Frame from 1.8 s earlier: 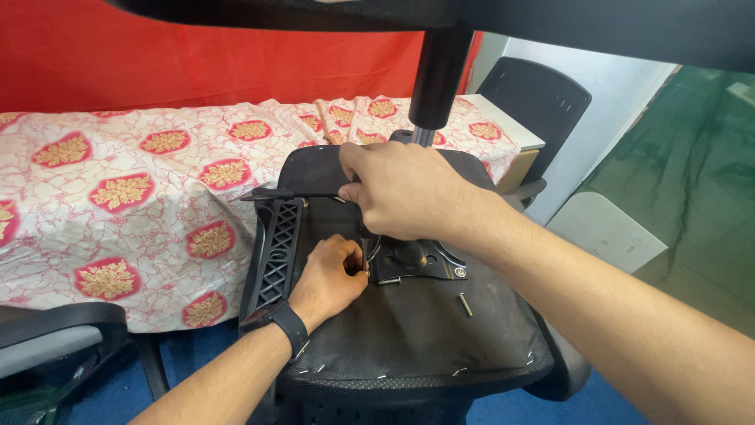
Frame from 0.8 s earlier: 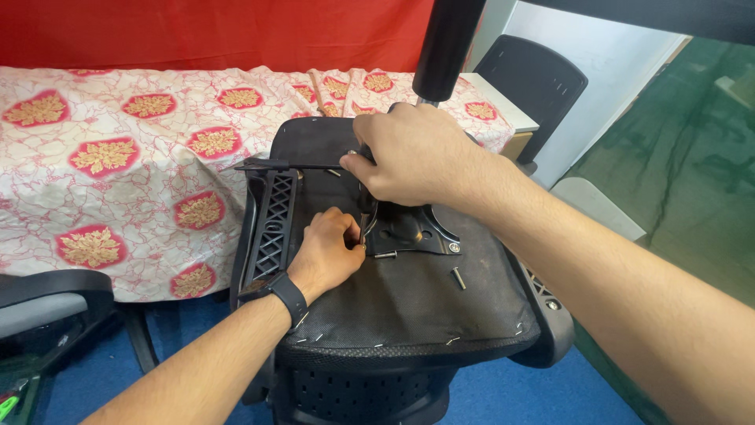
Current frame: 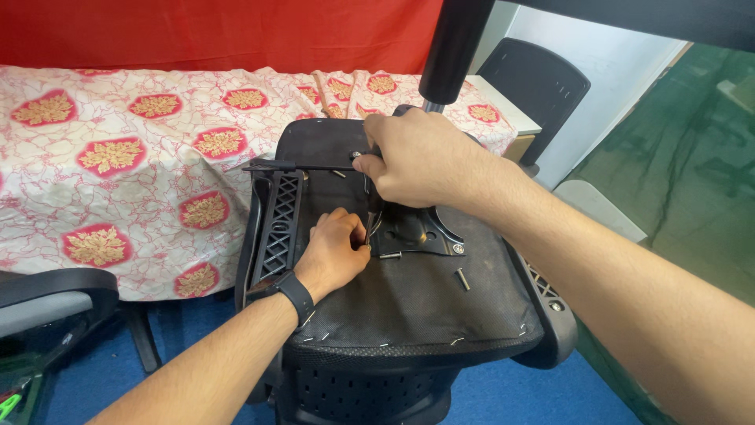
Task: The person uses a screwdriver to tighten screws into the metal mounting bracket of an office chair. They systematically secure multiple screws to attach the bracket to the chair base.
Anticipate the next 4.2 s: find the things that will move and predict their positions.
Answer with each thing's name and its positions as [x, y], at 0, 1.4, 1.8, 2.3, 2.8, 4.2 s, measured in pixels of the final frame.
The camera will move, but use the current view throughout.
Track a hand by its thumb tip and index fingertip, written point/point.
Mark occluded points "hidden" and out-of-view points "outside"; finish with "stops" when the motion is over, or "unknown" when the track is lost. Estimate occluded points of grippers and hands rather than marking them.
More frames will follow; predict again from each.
black-handled screwdriver: [373, 198] [373, 198] [372, 198] [403, 190] [398, 194] [436, 248]
left hand: [365, 249]/[359, 245] [363, 248]/[359, 238] [363, 247]/[360, 241] [363, 246]/[362, 240] [344, 236]/[357, 230] [345, 241]/[357, 234]
right hand: [363, 162]/[388, 152] [361, 169]/[370, 153] [360, 170]/[372, 159] [403, 157]/[435, 143] [413, 181]/[411, 155] [466, 226]/[476, 237]

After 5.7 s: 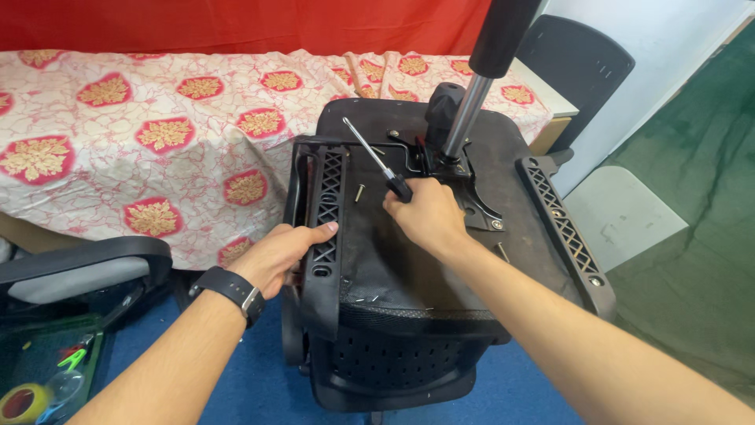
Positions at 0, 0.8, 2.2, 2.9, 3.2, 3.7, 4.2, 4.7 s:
black-handled screwdriver: [388, 174] [348, 175] [391, 211] [395, 238] [375, 245] [339, 262] [334, 267] [328, 274]
black lattice armrest: [324, 218] [322, 229] [339, 242] [349, 239] [346, 239] [344, 232] stops
long silver screw: [359, 192] hidden [372, 255] [369, 288] [358, 292] [346, 296] hidden hidden
left hand: [333, 227]/[335, 248] [331, 237]/[338, 261] [335, 285]/[340, 284] [345, 284]/[352, 288] [345, 283]/[357, 281] [344, 281]/[353, 273] [343, 282]/[346, 272] [343, 281]/[345, 272]
right hand: [389, 203]/[394, 205] [355, 208]/[359, 204] [377, 252]/[379, 243] [374, 286]/[380, 277] [367, 296]/[373, 284] [356, 306]/[368, 294] [354, 307]/[362, 293] [340, 308]/[366, 294]

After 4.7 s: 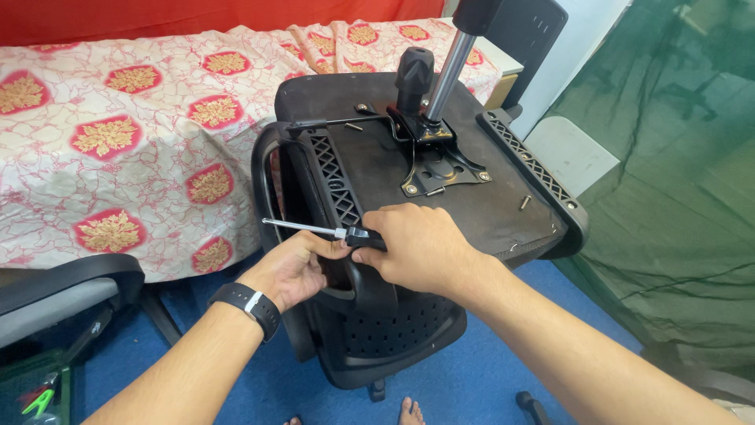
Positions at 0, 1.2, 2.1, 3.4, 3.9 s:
black-handled screwdriver: [339, 233] [336, 246] [338, 228] [411, 175] [394, 188]
right hand: [358, 261]/[378, 246] [367, 262]/[375, 250] [364, 264]/[377, 251] [411, 155]/[422, 119] [367, 166]/[398, 125]

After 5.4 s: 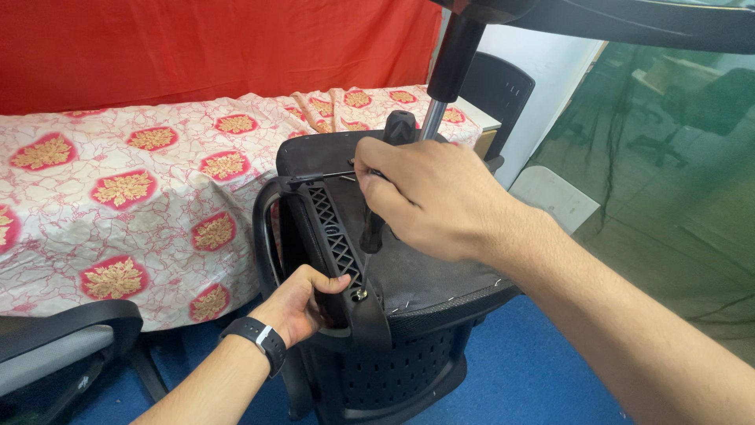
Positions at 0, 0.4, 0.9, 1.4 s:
long silver screw: [360, 294] [358, 295] [356, 295] [344, 295]
right hand: [370, 181]/[375, 182] [362, 199]/[389, 192] [366, 182]/[386, 186] [373, 166]/[390, 179]

